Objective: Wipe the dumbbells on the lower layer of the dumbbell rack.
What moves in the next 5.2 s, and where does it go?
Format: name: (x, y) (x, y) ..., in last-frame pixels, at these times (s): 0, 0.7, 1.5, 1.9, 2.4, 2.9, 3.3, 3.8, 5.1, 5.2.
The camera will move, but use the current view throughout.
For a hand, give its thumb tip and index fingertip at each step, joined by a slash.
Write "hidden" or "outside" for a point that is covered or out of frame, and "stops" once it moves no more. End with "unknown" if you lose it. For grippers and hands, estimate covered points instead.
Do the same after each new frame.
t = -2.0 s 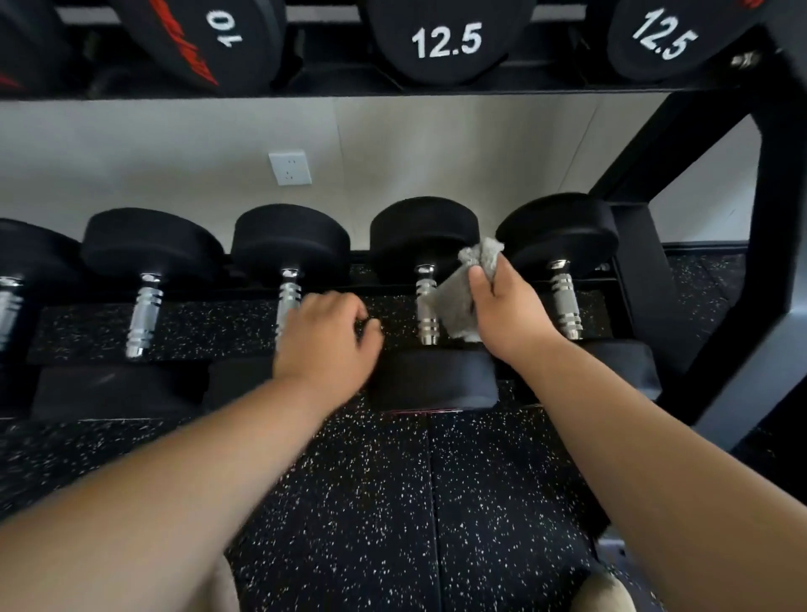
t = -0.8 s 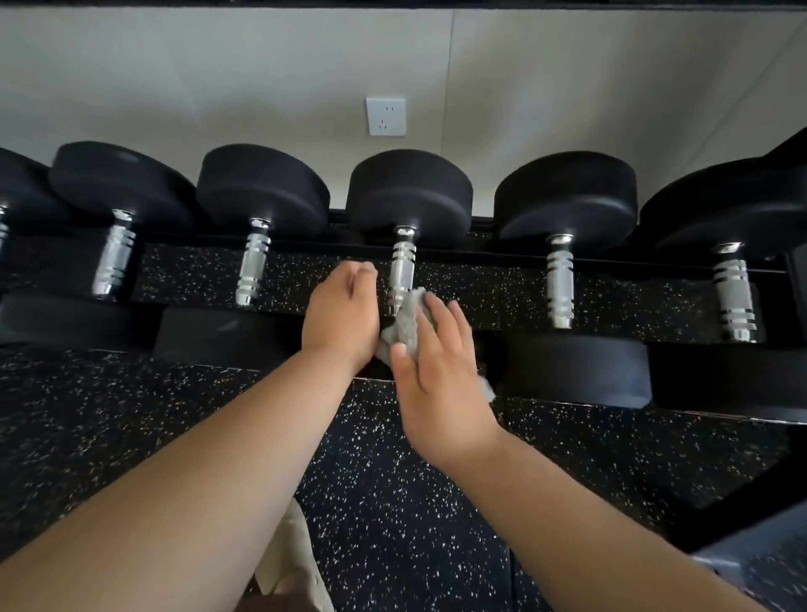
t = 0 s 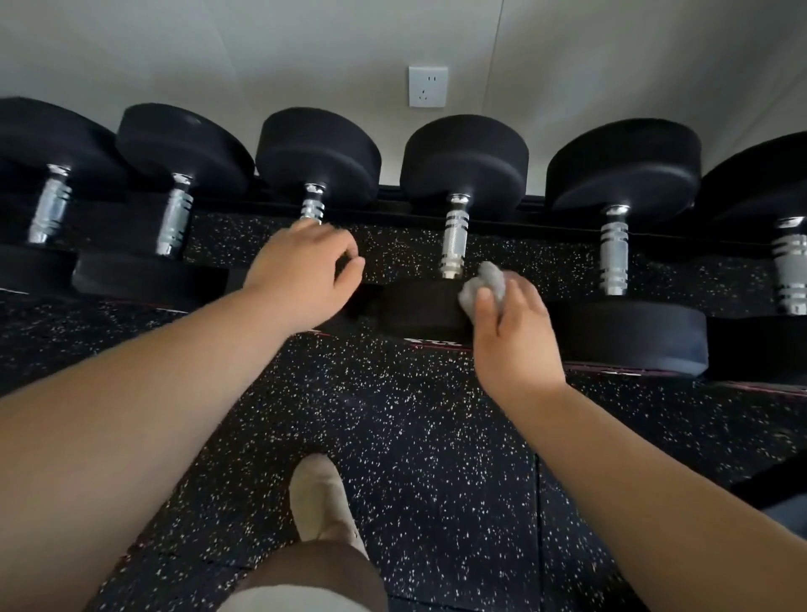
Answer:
gray cleaning cloth: (483, 290) (449, 310) (501, 318) (490, 319) (456, 287) (456, 251) (454, 250) (450, 255) (439, 159) (426, 163)
left hand: (358, 257)/(350, 261) (361, 276)/(340, 271) (363, 273)/(345, 268) (366, 274)/(345, 270) (367, 274)/(340, 271) (365, 277)/(339, 276) (361, 277)/(338, 275) (357, 281)/(337, 278) (353, 248)/(327, 253) (352, 248)/(327, 252)
right hand: (485, 288)/(485, 280) (389, 316)/(394, 291) (491, 323)/(488, 310) (486, 327)/(490, 292) (467, 275)/(468, 270) (447, 254)/(456, 280) (438, 250)/(446, 269) (442, 255)/(450, 273) (437, 145)/(456, 110) (420, 150)/(436, 117)

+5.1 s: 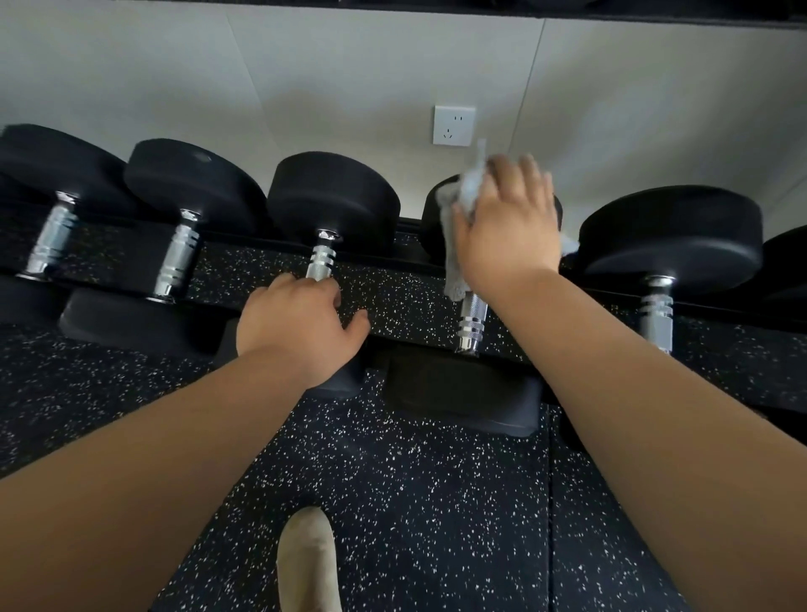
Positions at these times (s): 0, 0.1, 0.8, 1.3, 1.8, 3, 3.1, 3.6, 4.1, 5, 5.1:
gray cleaning cloth: (464, 215) (450, 218) (494, 235) (502, 232) (432, 227) (457, 227) (461, 237) (451, 228) (457, 346) (381, 384) (392, 385)
right hand: (463, 201)/(486, 163) (444, 206)/(463, 170) (520, 198)/(548, 210) (494, 231)/(566, 192) (438, 253)/(444, 184) (463, 181)/(487, 120) (471, 196)/(480, 168) (446, 239)/(457, 169) (465, 341)/(481, 320) (405, 399)/(389, 363) (405, 402)/(408, 354)

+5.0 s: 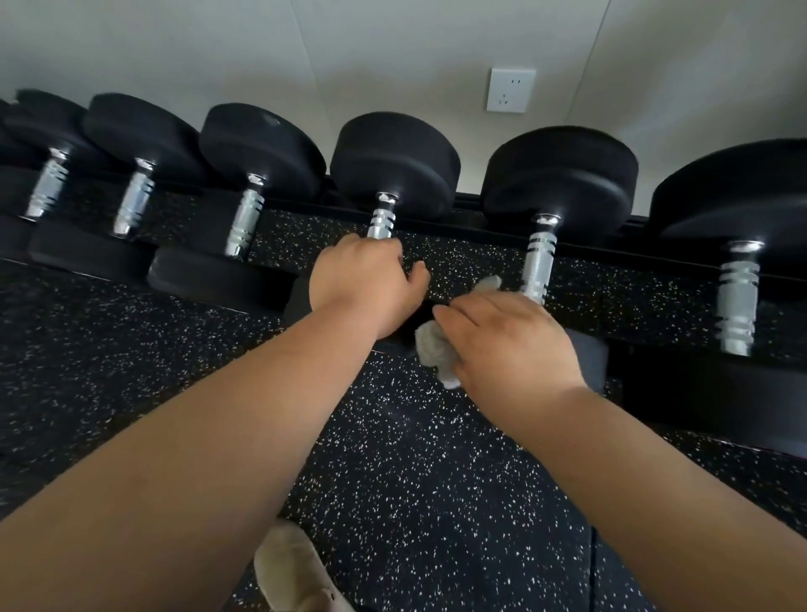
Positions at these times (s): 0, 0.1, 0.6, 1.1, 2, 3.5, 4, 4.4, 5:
gray cleaning cloth: (444, 341) (456, 342) (398, 306) (294, 319) (313, 288) (401, 280) (368, 227) (382, 237) (368, 230)
left hand: (423, 259)/(397, 271) (423, 257)/(399, 269) (346, 243)/(350, 240) (267, 239)/(261, 233) (255, 256)/(242, 259) stops
right hand: (468, 356)/(452, 320) (469, 358)/(472, 312) (395, 316)/(423, 264) (302, 334)/(312, 274) (304, 287)/(350, 274) (388, 275)/(404, 303) (370, 208)/(410, 232) (369, 238)/(398, 256) (368, 198)/(387, 233)

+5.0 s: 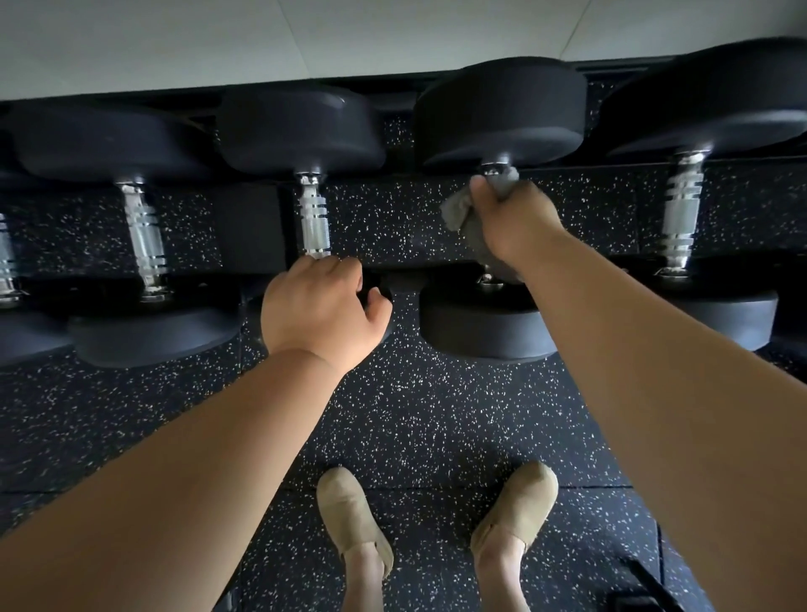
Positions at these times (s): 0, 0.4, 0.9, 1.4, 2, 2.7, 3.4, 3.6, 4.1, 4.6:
gray cleaning cloth: (477, 212) (507, 205) (409, 133) (458, 93) (457, 90) (559, 97) (484, 109) (423, 158) (333, 97) (288, 106)
left hand: (368, 290)/(350, 297) (369, 290)/(349, 298) (339, 240)/(316, 251) (339, 256)/(329, 268) (337, 256)/(330, 274) (335, 256)/(332, 276) (337, 258)/(330, 276) (341, 257)/(334, 275) (148, 125)/(139, 117) (128, 68)/(122, 86)
right hand: (478, 178)/(492, 207) (515, 190)/(519, 207) (406, 147)/(409, 80) (453, 87)/(476, 20) (439, 88)/(459, 34) (574, 64)/(580, 66) (481, 124)/(521, 50) (423, 176)/(437, 106) (323, 62)/(333, 66) (269, 144)/(297, 63)

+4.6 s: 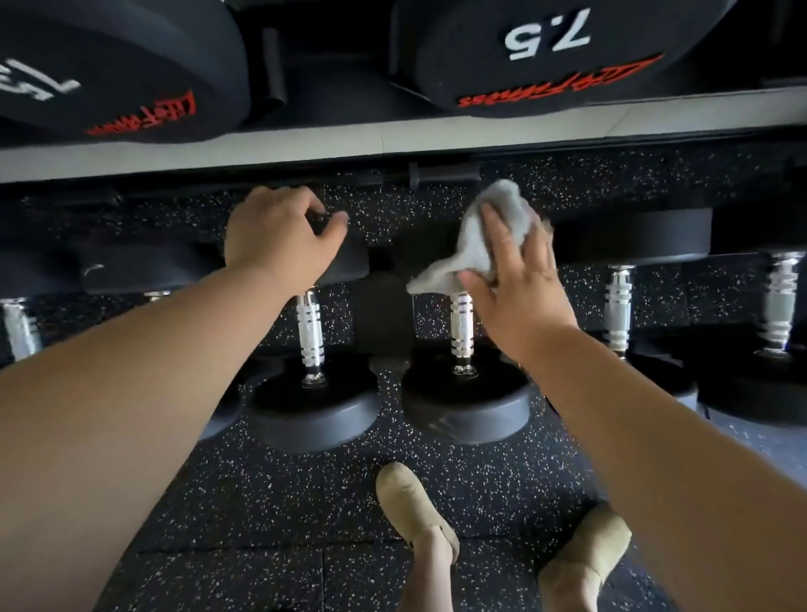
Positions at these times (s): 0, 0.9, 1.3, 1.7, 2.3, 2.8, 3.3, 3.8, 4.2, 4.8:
gray cleaning cloth: (479, 240) (458, 236) (449, 222) (446, 237) (480, 238) (426, 233) (495, 219) (496, 301) (461, 334) (493, 391)
left hand: (340, 208)/(316, 213) (334, 207)/(314, 220) (335, 209)/(315, 222) (331, 205)/(311, 222) (333, 210)/(317, 222) (333, 211)/(316, 222) (330, 209)/(313, 225) (327, 211)/(309, 222) (325, 207)/(309, 218) (342, 384)/(332, 356)
right hand: (462, 269)/(487, 206) (453, 232)/(480, 198) (427, 257)/(441, 218) (468, 208)/(485, 210) (397, 232)/(411, 199) (420, 203)/(447, 215) (486, 201)/(516, 198) (501, 307)/(498, 318) (485, 328)/(487, 322) (431, 428)/(478, 374)

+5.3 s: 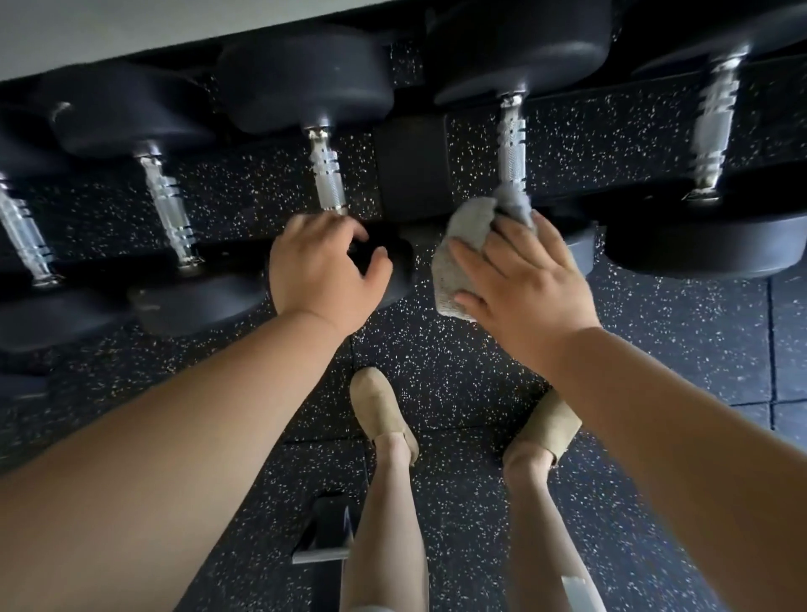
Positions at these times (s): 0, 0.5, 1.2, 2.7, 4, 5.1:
gray cleaning cloth: (473, 246) (482, 229) (528, 241) (563, 237) (314, 254) (359, 249)
left hand: (376, 248)/(359, 244) (375, 250)/(356, 251) (373, 250)/(355, 252) (375, 251)/(355, 254) (227, 271)/(215, 268) (220, 247)/(209, 258)
right hand: (465, 285)/(467, 237) (446, 274)/(461, 231) (479, 279)/(505, 237) (554, 226)/(564, 228) (284, 268)/(314, 274) (355, 232)/(372, 243)

